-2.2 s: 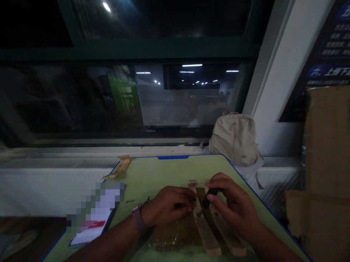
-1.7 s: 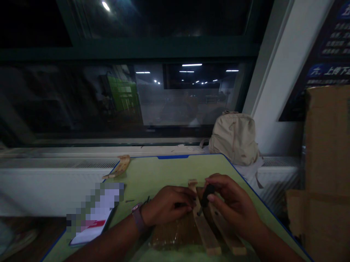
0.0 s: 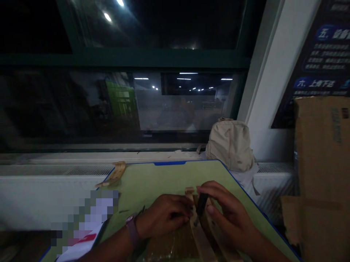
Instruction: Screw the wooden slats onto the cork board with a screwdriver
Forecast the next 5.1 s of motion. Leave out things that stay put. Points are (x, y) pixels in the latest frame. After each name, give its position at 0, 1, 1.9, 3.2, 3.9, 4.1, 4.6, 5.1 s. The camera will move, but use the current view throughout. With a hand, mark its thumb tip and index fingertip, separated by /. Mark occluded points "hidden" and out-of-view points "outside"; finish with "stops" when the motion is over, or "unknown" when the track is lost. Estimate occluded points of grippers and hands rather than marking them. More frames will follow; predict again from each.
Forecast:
left hand: (192, 219)/(194, 224) (192, 220)/(195, 222) (191, 220)/(194, 222) (191, 220)/(194, 221) (190, 221)/(193, 222) (190, 221)/(193, 222) (191, 221)/(193, 222) (190, 222)/(198, 213)
right hand: (206, 206)/(198, 193) (206, 204)/(202, 196) (208, 201)/(202, 195) (208, 203)/(206, 196) (206, 203)/(205, 197) (208, 200)/(202, 193) (206, 201)/(202, 195) (205, 203)/(203, 196)

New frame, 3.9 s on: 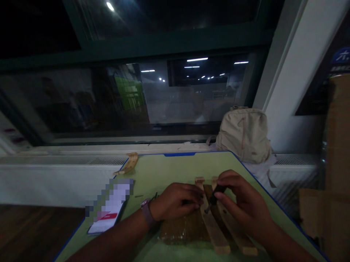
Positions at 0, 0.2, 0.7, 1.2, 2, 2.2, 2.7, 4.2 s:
left hand: (201, 208)/(204, 209) (201, 208)/(204, 209) (202, 208)/(204, 208) (201, 208)/(209, 201) (201, 208)/(207, 202) (201, 207)/(207, 202) (201, 205)/(208, 206) (200, 206)/(208, 206)
right hand: (218, 192)/(217, 186) (220, 189)/(213, 182) (218, 190)/(213, 184) (217, 192)/(215, 185) (215, 191)/(214, 179) (216, 192)/(212, 180) (216, 195)/(212, 183) (217, 191)/(217, 183)

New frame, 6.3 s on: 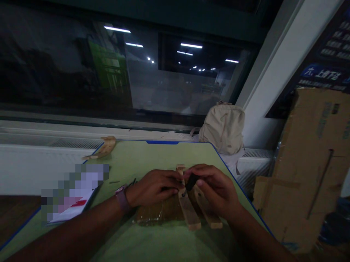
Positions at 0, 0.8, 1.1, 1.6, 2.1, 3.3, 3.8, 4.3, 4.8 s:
black-handled screwdriver: (190, 183) (192, 181) (191, 177) (192, 180) (196, 180) (193, 181) (192, 179) (194, 178) (188, 176)
right hand: (198, 180)/(194, 173) (197, 177)/(196, 169) (199, 175)/(192, 164) (196, 176)/(194, 169) (199, 177)/(192, 167) (199, 179)/(194, 169) (197, 179)/(191, 169) (198, 177)/(194, 169) (179, 169)/(191, 167)

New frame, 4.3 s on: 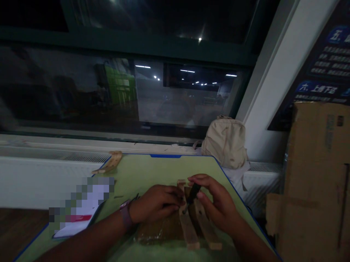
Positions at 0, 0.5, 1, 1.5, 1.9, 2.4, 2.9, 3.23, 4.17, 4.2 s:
black-handled screwdriver: (192, 195) (187, 192) (189, 198) (186, 197) (189, 199) (189, 202) (187, 193) (189, 199) (189, 194) (189, 195)
right hand: (196, 194)/(191, 186) (179, 185)/(189, 184) (190, 202)/(184, 199) (178, 194)/(187, 193) (190, 201)/(187, 203) (192, 207)/(183, 205) (182, 199)/(185, 187) (190, 204)/(185, 202) (181, 204)/(182, 188) (184, 206)/(182, 190)

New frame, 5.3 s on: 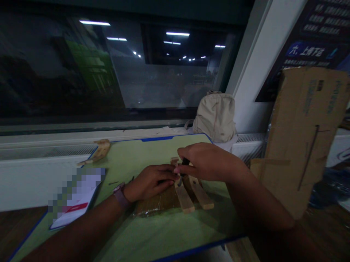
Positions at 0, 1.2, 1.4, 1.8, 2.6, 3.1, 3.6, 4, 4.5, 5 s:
right hand: (177, 172)/(183, 165) (178, 171)/(175, 163) (175, 174)/(176, 156) (182, 166)/(181, 155) (184, 172)/(181, 162) (186, 169)/(186, 159) (188, 171)/(186, 160) (182, 173)/(184, 160) (185, 171)/(184, 162) (185, 171)/(185, 160)

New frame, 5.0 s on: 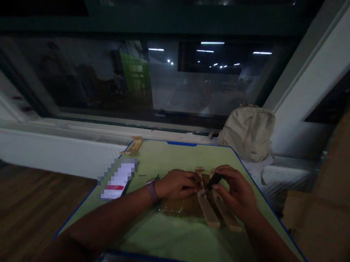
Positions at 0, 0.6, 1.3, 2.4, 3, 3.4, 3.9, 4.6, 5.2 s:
right hand: (213, 183)/(215, 173) (214, 182)/(212, 174) (219, 179)/(214, 170) (220, 177)/(217, 172) (217, 180)/(216, 173) (211, 188)/(212, 180) (214, 186)/(214, 178) (212, 187)/(211, 175) (209, 184)/(215, 178)

